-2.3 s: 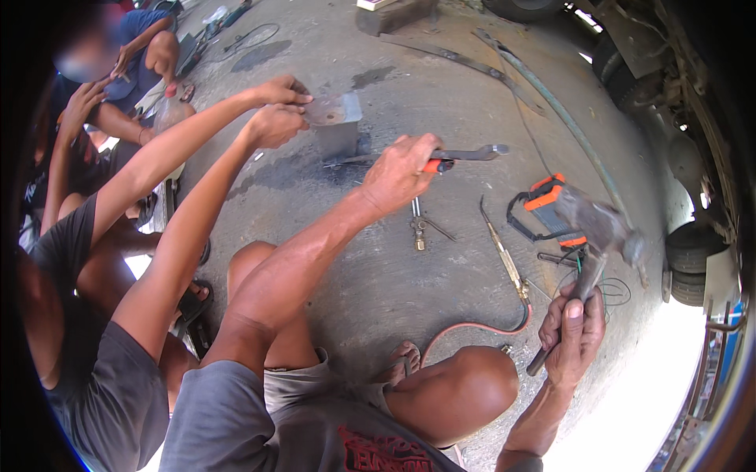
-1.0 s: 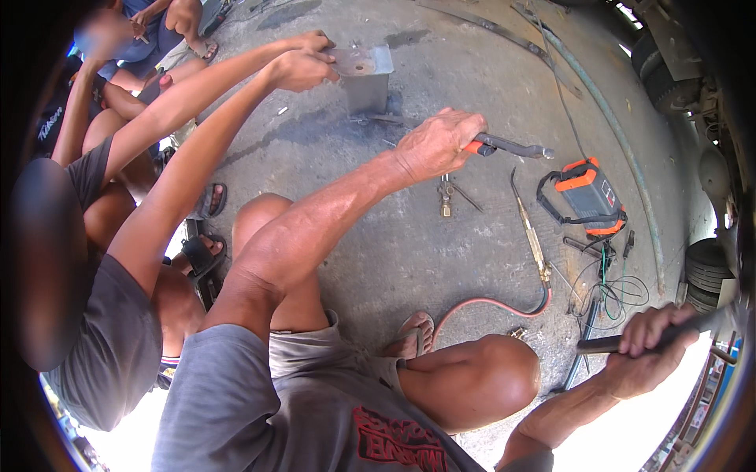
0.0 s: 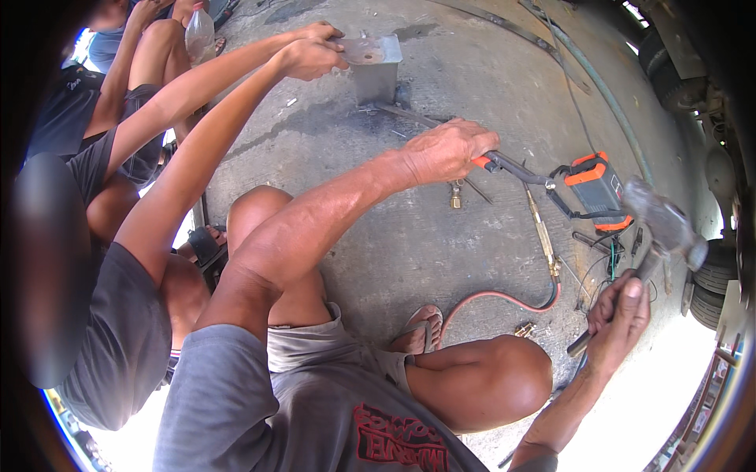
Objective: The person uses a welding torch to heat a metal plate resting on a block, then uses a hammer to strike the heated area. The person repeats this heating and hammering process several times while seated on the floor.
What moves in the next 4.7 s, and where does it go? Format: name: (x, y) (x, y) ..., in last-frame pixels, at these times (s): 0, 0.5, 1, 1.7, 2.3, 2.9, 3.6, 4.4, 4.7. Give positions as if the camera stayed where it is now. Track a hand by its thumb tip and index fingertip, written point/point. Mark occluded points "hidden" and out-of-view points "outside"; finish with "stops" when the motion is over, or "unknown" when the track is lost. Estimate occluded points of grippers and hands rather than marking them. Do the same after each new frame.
ball-peen hammer: (646, 267) (614, 248) (597, 231) (566, 262) (600, 254) (640, 244) (651, 240) (653, 237) (655, 230)
long curved steel leaf-spring bar: (478, 150) (484, 135) (501, 149) (512, 145) (513, 128) (511, 113) (503, 121) (523, 113) (503, 102)
left hand: (471, 158)/(489, 147) (478, 144)/(495, 131) (493, 153)/(511, 147) (547, 177)/(556, 169) (534, 143)/(544, 138) (518, 121)/(532, 115) (510, 133)/(525, 127) (540, 128)/(551, 120) (526, 115)/(535, 108)
right hand: (639, 280)/(618, 286) (603, 256)/(591, 269) (589, 234)/(573, 253) (564, 264)/(549, 277) unknown

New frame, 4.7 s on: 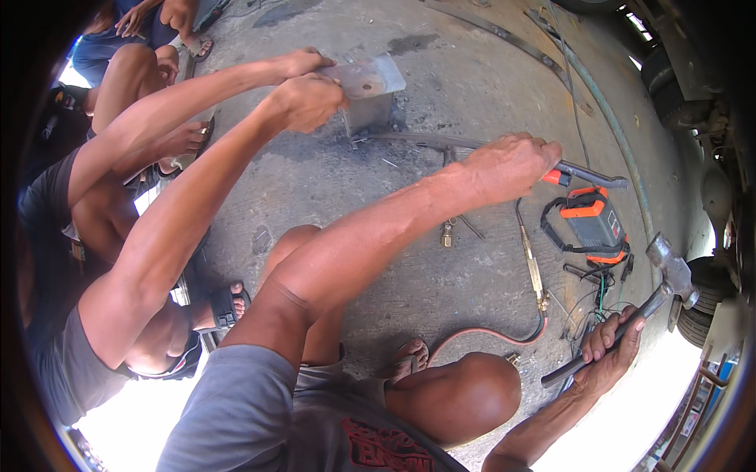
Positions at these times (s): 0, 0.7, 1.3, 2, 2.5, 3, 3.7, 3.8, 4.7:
ball-peen hammer: (644, 310) (640, 299) (630, 308) (655, 340) (643, 344) (630, 348) (629, 375) (624, 372) (620, 358)
long curved steel leaf-spring bar: (508, 153) (500, 157) (498, 157) (509, 183) (503, 178) (494, 197) (495, 210) (489, 202) (494, 215)
left hand: (532, 171)/(543, 164) (519, 177)/(531, 169) (518, 176)/(534, 167) (532, 213)/(555, 201) (513, 200)/(538, 189) (498, 216)/(525, 207) (483, 228)/(518, 213) (478, 221)/(512, 207) (482, 235)/(518, 220)
right hand: (651, 320)/(625, 318) (645, 300)/(622, 310) (634, 313)/(612, 321) (669, 342)/(639, 342) (657, 351)/(627, 348) (635, 366)/(604, 358) (623, 403)/(594, 382) (619, 399)/(590, 379) (616, 386)/(586, 370)

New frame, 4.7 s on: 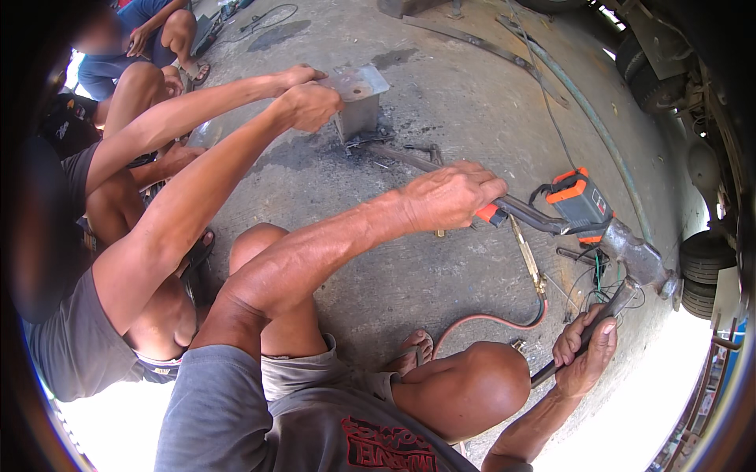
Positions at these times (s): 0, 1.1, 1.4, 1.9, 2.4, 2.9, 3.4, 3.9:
ball-peen hammer: (618, 299) (585, 292) (688, 392) (563, 298) (599, 261) (594, 259) (555, 312) (554, 286)
long curved steel leaf-spring bar: (476, 189) (468, 183) (469, 166) (469, 170) (466, 183) (467, 164) (484, 219) (478, 175)
left hand: (467, 209)/(498, 190) (458, 192)/(486, 175) (462, 181)/(490, 161) (473, 185)/(497, 171) (462, 195)/(485, 183) (467, 180)/(491, 162) (527, 261)/(536, 248) (507, 209)/(518, 194)
right hand: (620, 323)/(588, 319) (572, 296)/(561, 305) (694, 396)/(671, 377) (562, 313)/(549, 325) (598, 267)/(580, 287) (581, 268)/(572, 292) (554, 315)/(542, 329) (553, 287)/(541, 305)

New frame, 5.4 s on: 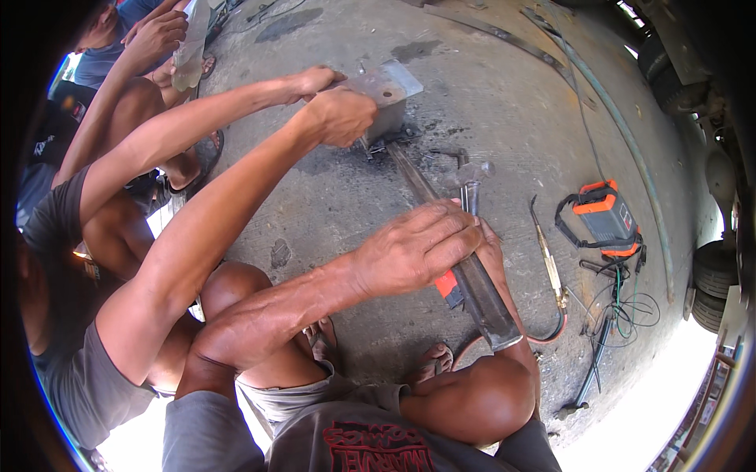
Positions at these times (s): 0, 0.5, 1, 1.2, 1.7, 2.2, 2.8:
ball-peen hammer: (471, 198) (582, 202) (603, 190) (514, 162) (540, 184) (388, 202) (580, 168)
long curved steel leaf-spring bar: (451, 236) (456, 231) (443, 235) (445, 236) (457, 224) (439, 212) (458, 215)
left hand: (452, 258)/(473, 234) (457, 258)/(478, 239) (446, 260)/(463, 241) (445, 261)/(465, 240) (461, 249)/(480, 227) (444, 237)/(461, 207) (466, 247)/(481, 224)
right hand: (478, 215)/(464, 225) (588, 198)/(570, 206) (616, 182)/(596, 184) (510, 147)/(501, 161) (541, 178)/(531, 193) (438, 189)/(435, 205) (584, 159)/(562, 161)

